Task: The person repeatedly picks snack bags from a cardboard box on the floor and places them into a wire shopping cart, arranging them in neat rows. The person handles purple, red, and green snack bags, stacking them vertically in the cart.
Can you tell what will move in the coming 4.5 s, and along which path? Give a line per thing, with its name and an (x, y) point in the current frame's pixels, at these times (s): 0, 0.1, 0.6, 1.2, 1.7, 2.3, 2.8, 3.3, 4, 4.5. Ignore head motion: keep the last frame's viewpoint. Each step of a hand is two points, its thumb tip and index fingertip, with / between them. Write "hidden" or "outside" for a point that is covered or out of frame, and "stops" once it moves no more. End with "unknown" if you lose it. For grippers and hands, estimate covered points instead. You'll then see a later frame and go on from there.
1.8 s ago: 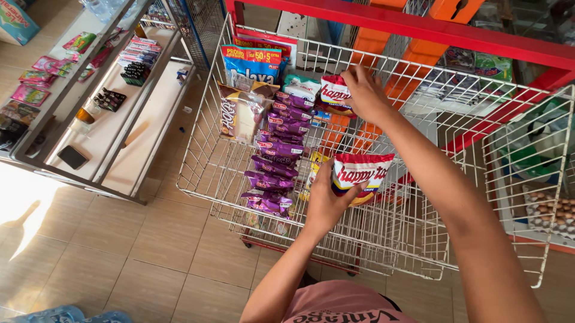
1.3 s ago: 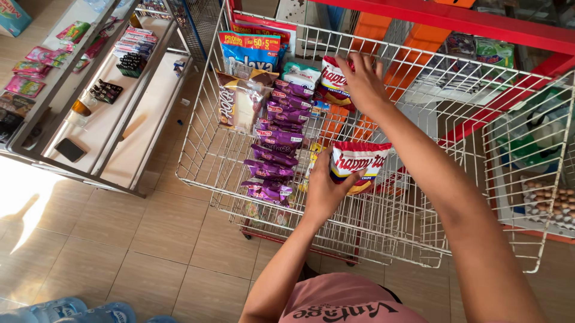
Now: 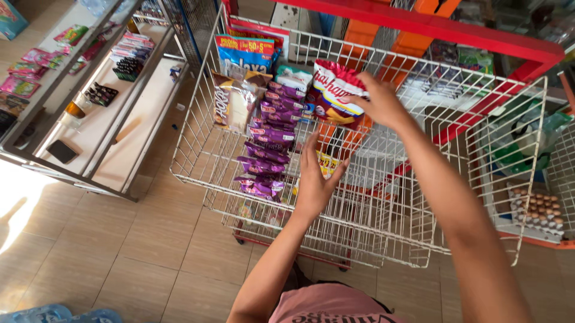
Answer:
left hand: (347, 163)/(315, 132) (345, 162)/(318, 134) (343, 162)/(327, 138) (341, 164)/(326, 141) (365, 180)/(361, 153) (408, 207)/(399, 188) (342, 259)/(323, 237) outside outside outside
right hand: (339, 100)/(353, 79) (328, 98)/(341, 75) (321, 98)/(336, 62) (333, 118)/(350, 75) (391, 201)/(396, 170) (410, 214)/(424, 192) (343, 258)/(339, 234) outside outside outside

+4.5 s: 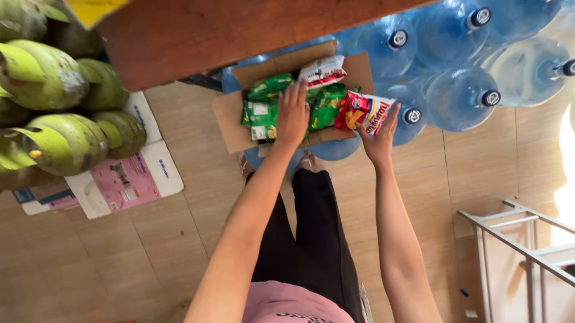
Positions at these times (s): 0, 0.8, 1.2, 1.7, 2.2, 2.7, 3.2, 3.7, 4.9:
red Happy Tos chip bag: (364, 112) (368, 121) (274, 146) (174, 170) (125, 195) (106, 235) (110, 269) outside outside
red Happy Tos chip bag: (322, 73) (317, 88) (215, 122) (145, 133) (92, 156) (85, 186) (101, 247) outside outside
left hand: (311, 100)/(308, 68) (290, 111)/(286, 88) (188, 158)/(191, 141) (110, 199)/(126, 170) (37, 197)/(45, 164) (67, 240)/(69, 210) (104, 281)/(104, 256) outside outside
right hand: (353, 120)/(403, 95) (364, 135)/(382, 124) (282, 158)/(274, 120) (165, 172)/(156, 141) (101, 201)/(99, 169) (88, 250)/(82, 220) (100, 287)/(98, 265) outside outside

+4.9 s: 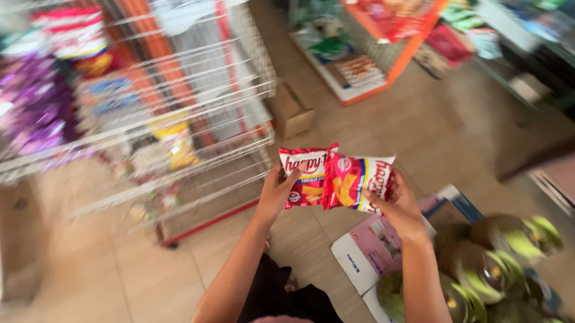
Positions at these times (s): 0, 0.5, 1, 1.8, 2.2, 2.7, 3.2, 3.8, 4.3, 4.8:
red Happy Tos chip bag: (359, 183) (270, 111) (91, 50) (80, 54) (67, 49) (49, 40) (49, 40) (49, 40) hidden hidden
red Happy Tos chip bag: (306, 176) (193, 138) (31, 83) (50, 79) (110, 55) (150, 85) (153, 92) (116, 90) stops
left hand: (301, 165)/(300, 164) (141, 139)/(141, 134) outside outside outside outside (44, 73)/(17, 48) (203, 161)/(209, 134) outside/(280, 318) outside
right hand: (367, 191)/(381, 163) (277, 120)/(287, 91) (94, 59)/(87, 24) (87, 60)/(67, 14) (58, 56)/(66, 26) (109, 85)/(123, 66) (127, 94)/(130, 66) (218, 160)/(239, 142) outside outside

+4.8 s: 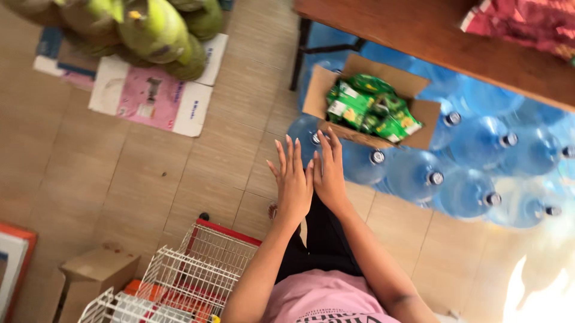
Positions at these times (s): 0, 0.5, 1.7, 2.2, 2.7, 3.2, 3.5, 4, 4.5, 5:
green Chitato Lite bag: (395, 124) (395, 124) (327, 126) (301, 122) (279, 100) (222, 101) (205, 154) (140, 244) outside outside
green Chitato Lite bag: hidden hidden (406, 79) (386, 57) (337, 69) (251, 84) (191, 138) (80, 320) outside outside
left hand: (312, 163)/(296, 141) (361, 139)/(355, 113) (348, 95)/(338, 98) (305, 97)/(304, 104) (286, 92)/(284, 88) (215, 139)/(218, 118) (144, 214)/(124, 195) (158, 301)/(62, 287) outside outside
right hand: (316, 155)/(321, 133) (396, 119)/(424, 97) (380, 77)/(394, 51) (397, 61)/(400, 51) (350, 69)/(348, 64) (267, 77)/(257, 80) (209, 114)/(182, 101) (117, 250)/(70, 255) outside outside

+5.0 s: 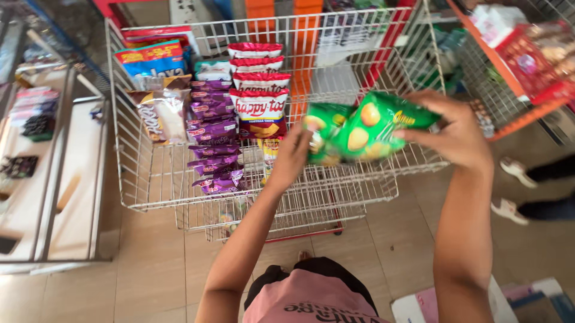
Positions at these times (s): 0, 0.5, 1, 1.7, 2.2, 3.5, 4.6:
green Chitato Lite bag: (325, 135) (290, 117) (303, 122) (305, 124) (294, 122) (308, 66) (308, 65)
green Chitato Lite bag: (382, 126) (345, 41) (317, 42) (313, 29) stops
left hand: (312, 130)/(313, 117) (265, 122)/(272, 121) (273, 117)/(281, 121) (275, 117)/(284, 122) (263, 120)/(270, 116) (270, 118)/(274, 113) (306, 133)/(299, 115)
right hand: (400, 139)/(404, 107) (330, 52)/(336, 29) (303, 53)/(305, 26) (323, 52)/(333, 22) (317, 144)/(314, 110) (321, 78)/(329, 51) (327, 108)/(365, 69)

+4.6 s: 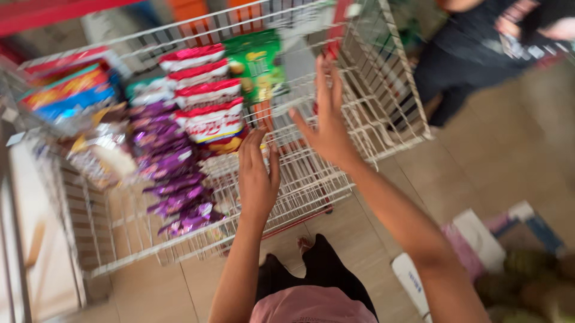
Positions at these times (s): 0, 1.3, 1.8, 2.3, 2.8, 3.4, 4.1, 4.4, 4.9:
green Chitato Lite bag: hidden outside outside outside outside outside outside outside (400, 247)
green Chitato Lite bag: hidden outside outside outside outside outside outside outside (415, 276)
left hand: (275, 147)/(263, 129) outside outside outside outside outside outside outside (401, 273)/(405, 239)
right hand: (291, 111)/(323, 63) outside outside outside outside outside outside outside (423, 295)/(441, 282)

